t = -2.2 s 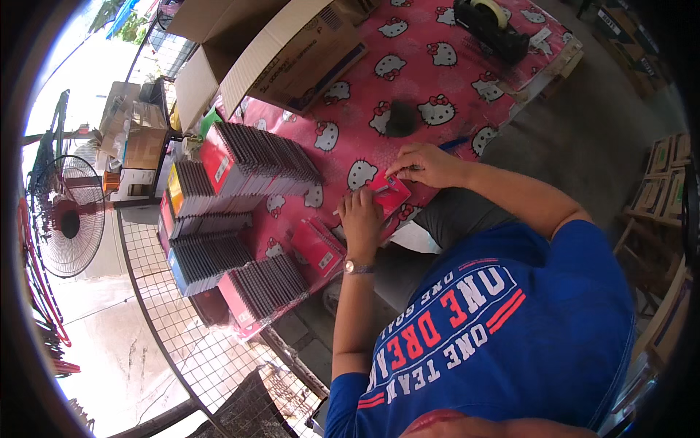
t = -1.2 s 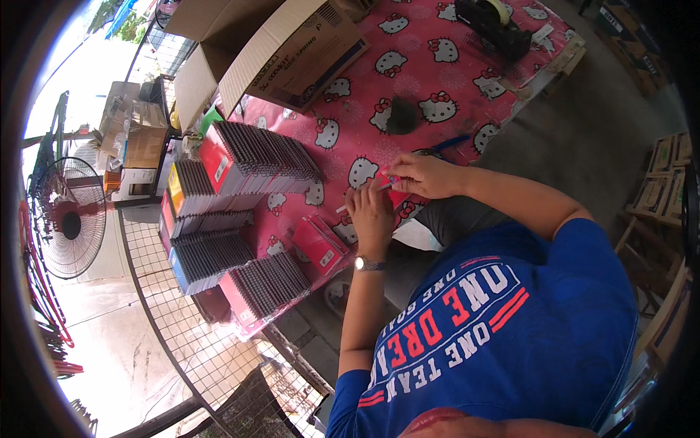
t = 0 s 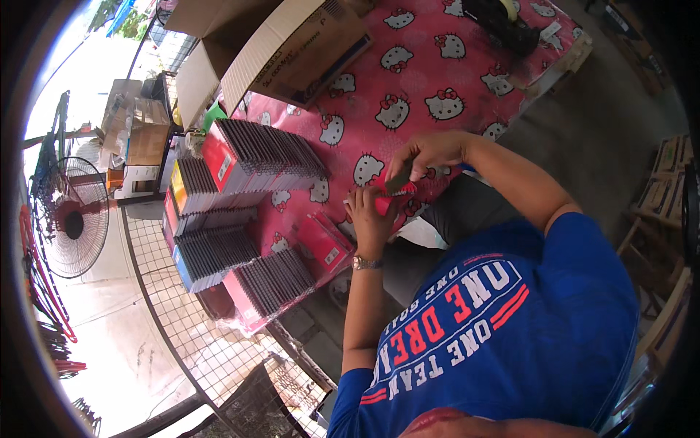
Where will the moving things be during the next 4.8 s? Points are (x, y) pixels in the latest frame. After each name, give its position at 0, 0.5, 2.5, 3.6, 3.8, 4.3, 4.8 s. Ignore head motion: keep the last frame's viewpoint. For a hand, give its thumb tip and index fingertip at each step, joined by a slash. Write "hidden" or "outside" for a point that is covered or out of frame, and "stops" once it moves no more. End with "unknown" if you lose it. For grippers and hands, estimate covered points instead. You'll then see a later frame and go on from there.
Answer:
red notebook: (392, 200) (384, 204) (380, 186) (391, 192) stops
dark green stone: (399, 177) (384, 172) (408, 109) stops
blue-handled pliers: (466, 168) hidden (386, 226) (442, 151) stops
thin white notched strip: (388, 195) (382, 194) (362, 180) (379, 201) (381, 189) (380, 189) (358, 200)
left hand: (395, 199)/(380, 189) (373, 201)/(362, 191) (356, 205)/(357, 203) (384, 212)/(382, 200) (379, 197)/(374, 187) (381, 194)/(375, 185) (391, 194)/(384, 183)
right hand: (414, 184)/(393, 181) (395, 186)/(376, 183) (388, 223)/(377, 212) (440, 119)/(428, 114) (405, 175)/(393, 171) (407, 179)/(398, 175) (396, 190)/(386, 173)

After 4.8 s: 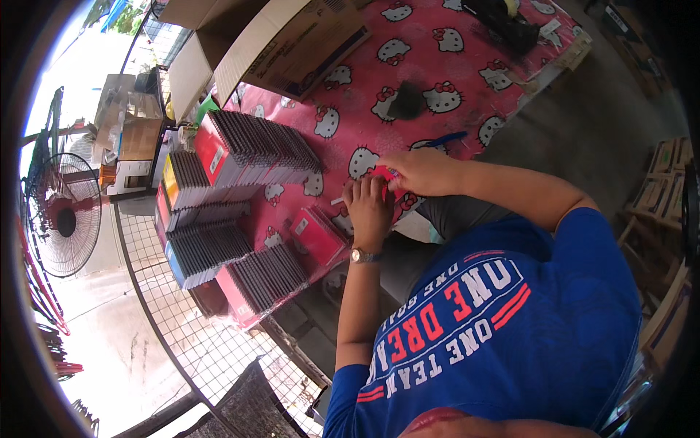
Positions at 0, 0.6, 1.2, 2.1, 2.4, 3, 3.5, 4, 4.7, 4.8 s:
red notebook: (386, 186) (387, 199) (382, 198) (377, 198) (380, 186) (379, 180) (380, 186) (383, 190) (384, 187) (389, 184)
dark green stone: (407, 102) (382, 186) (376, 175) (372, 160) (403, 109) (410, 107) stops
blue-handled pliers: (442, 142) (442, 142) (442, 142) (442, 142) (442, 142) (375, 221) (392, 207) (449, 140) stops
thin white notched strip: (352, 195) (361, 194) (377, 188) (378, 187) (360, 172) (366, 174) (339, 197) (351, 190) (368, 181) (374, 173)
left hand: (386, 189)/(379, 178) (379, 198)/(367, 185) (369, 199)/(357, 190) (365, 193)/(355, 186) (351, 191)/(348, 190) (355, 198)/(348, 190) (326, 218)/(322, 210) (355, 206)/(345, 194) (373, 186)/(369, 173) (377, 182)/(372, 170)
right hand: (392, 185)/(381, 167) (395, 185)/(378, 180) (391, 181)/(371, 176) (377, 174)/(362, 167) (416, 123)/(406, 92) (394, 221)/(373, 194) (404, 217)/(385, 187) (476, 53)/(477, 41) (482, 40)/(477, 29) (474, 45)/(470, 35)

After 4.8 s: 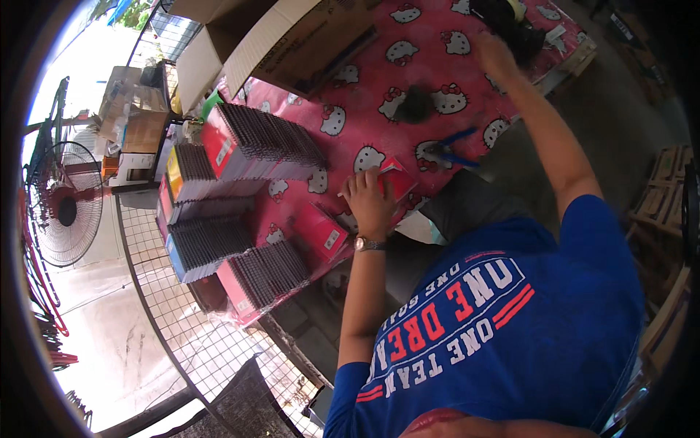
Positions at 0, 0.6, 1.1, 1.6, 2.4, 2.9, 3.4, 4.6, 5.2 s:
red notebook: (393, 184) (392, 183) (392, 182) (390, 191) (392, 196) (385, 203) (386, 192) stops
dark green stone: (415, 105) (415, 105) (415, 105) (415, 105) (415, 105) (390, 189) (401, 170) (378, 172) (371, 172)
thin white notched strip: (378, 173) (391, 187) (389, 186) (379, 192) hidden hidden (387, 192) (389, 186) (386, 184)
left hand: (381, 181)/(377, 170) (393, 191)/(386, 182) (391, 191)/(385, 182) (384, 197)/(377, 188) (394, 197)/(386, 184) (381, 206)/(371, 195) (388, 197)/(377, 190) (374, 193)/(362, 183) (370, 191)/(360, 183)
right hand: (479, 50)/(476, 39) (447, 86)/(436, 82) (412, 162)/(403, 154) (400, 180)/(391, 179) (395, 193)/(383, 178) (405, 186)/(389, 185) (403, 183)/(394, 177) (380, 180)/(372, 177) (371, 185)/(364, 181)

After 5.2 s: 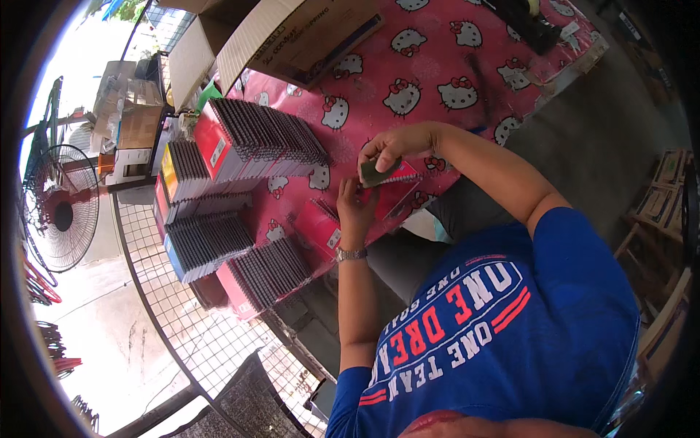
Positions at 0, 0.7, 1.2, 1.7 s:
dark green stone: (377, 171) (414, 103) stops
thin white notched strip: (392, 180) (366, 175) (361, 188) (355, 195)
left hand: (375, 187)/(364, 179) (363, 191)/(352, 184) (363, 195)/(349, 186) (359, 192)/(347, 189)
right hand: (377, 183)/(369, 177) (386, 180)/(373, 157) (372, 180)/(362, 180) (378, 191)/(368, 188)

